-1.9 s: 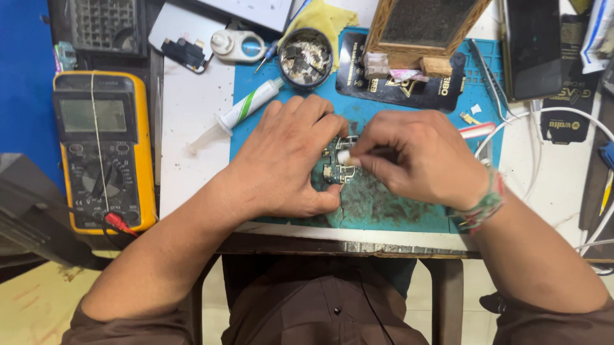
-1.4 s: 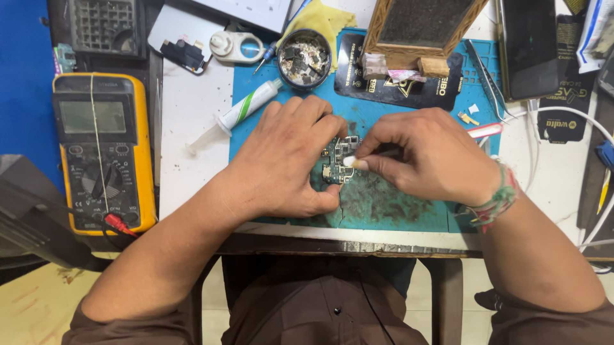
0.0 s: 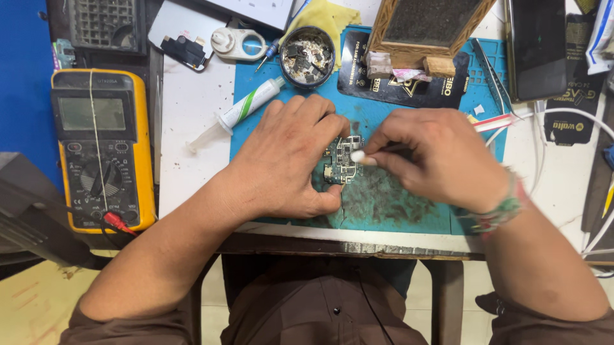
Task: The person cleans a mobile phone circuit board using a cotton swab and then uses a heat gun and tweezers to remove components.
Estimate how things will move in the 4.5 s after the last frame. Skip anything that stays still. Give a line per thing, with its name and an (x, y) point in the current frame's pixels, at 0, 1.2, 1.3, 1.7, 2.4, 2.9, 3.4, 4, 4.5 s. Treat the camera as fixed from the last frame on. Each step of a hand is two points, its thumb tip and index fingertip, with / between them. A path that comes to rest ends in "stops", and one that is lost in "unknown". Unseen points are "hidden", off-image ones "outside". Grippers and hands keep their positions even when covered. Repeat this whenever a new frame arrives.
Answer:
white and red toothbrush: (433, 138) (418, 147) (417, 142) (415, 148) (432, 149) (423, 154) (425, 152) (425, 149) (431, 145)
right hand: (370, 163)/(374, 154) (350, 158)/(357, 153) (351, 156)/(357, 151) (348, 162)/(353, 156) (369, 177)/(367, 169) (360, 180)/(362, 172) (363, 171)/(366, 161) (365, 167)/(366, 159) (363, 163)/(367, 156)

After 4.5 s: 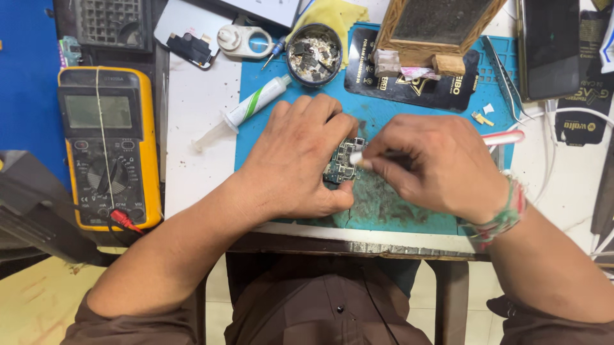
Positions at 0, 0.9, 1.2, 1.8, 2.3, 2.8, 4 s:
white and red toothbrush: (438, 147) (450, 141) (443, 142) (434, 147) (434, 147) (437, 145) (443, 140)
right hand: (369, 163)/(373, 156) (385, 155)/(392, 145) (381, 161)/(383, 153) (372, 162)/(376, 154) (374, 155)/(378, 147) (373, 159)/(378, 150) (375, 162)/(379, 154)

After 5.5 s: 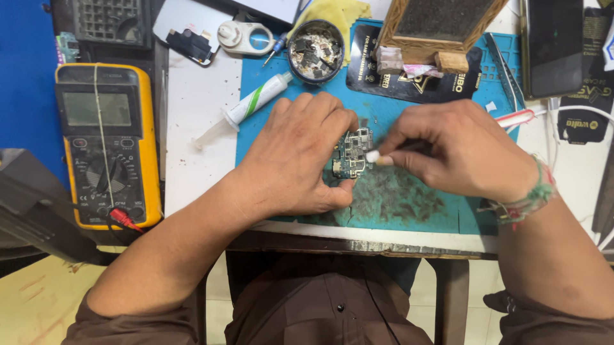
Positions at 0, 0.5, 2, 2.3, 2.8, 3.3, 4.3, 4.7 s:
white and red toothbrush: (451, 136) (450, 128) (454, 140) (447, 141) (442, 143) (435, 143) (448, 143) (432, 147)
right hand: (384, 154)/(389, 144) (378, 149)/(386, 139) (379, 158)/(382, 150) (377, 160)/(380, 150) (375, 163)/(376, 155) (373, 158)/(377, 149) (376, 161)/(378, 152) (368, 154)/(373, 145)

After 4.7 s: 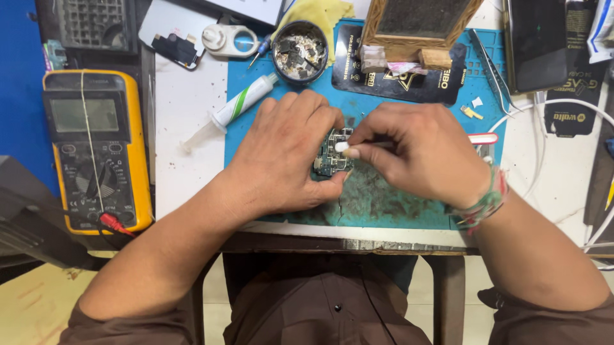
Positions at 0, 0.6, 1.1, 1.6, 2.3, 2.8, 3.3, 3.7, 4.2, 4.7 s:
small green phone circuit board: (333, 153) (341, 149) (341, 151) (340, 152) (340, 152) (341, 154) (342, 153) stops
white and red toothbrush: (418, 143) (445, 136) (434, 140) (436, 139) (432, 140) (429, 142) (451, 137) (447, 138) (442, 140) (437, 142)
left hand: (340, 180)/(338, 124) (335, 184)/(340, 124) (334, 184)/(341, 124) (334, 186)/(341, 123) (335, 185)/(342, 122) (338, 185)/(342, 125) (338, 185)/(344, 126) (341, 182)/(349, 123) stops
right hand: (356, 152)/(361, 143) (379, 144)/(383, 133) (364, 157)/(366, 149) (363, 157)/(370, 150) (361, 158)/(367, 149) (360, 156)/(367, 148) (390, 152)/(393, 141) (512, 47)/(523, 58) (516, 22)/(521, 38) (373, 157)/(373, 145)

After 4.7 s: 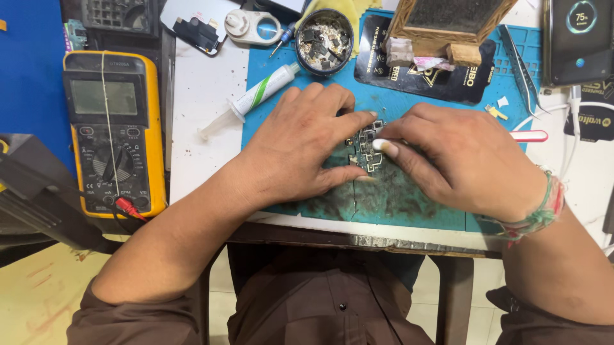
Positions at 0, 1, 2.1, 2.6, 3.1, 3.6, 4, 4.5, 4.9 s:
small green phone circuit board: (366, 148) (365, 150) (368, 149) (368, 148) (372, 150) (369, 150) (366, 149) (342, 146) (337, 146)
white and red toothbrush: (461, 140) (454, 134) (466, 138) (469, 142) (518, 110) (505, 99) (474, 116) stops
left hand: (363, 178)/(372, 116) (359, 177)/(372, 121) (358, 180)/(373, 124) (357, 182)/(370, 123) (359, 181)/(374, 124) (359, 182)/(374, 124) (370, 178)/(357, 129) (356, 152)/(341, 135) (58, 276)/(15, 258)
right hand: (393, 153)/(393, 140) (390, 158)/(389, 148) (389, 168)/(388, 158) (390, 174)/(390, 164) (435, 108)/(446, 97) (435, 94)/(443, 95) (403, 126)/(410, 119) (374, 149)/(385, 123) (504, 63)/(521, 55)

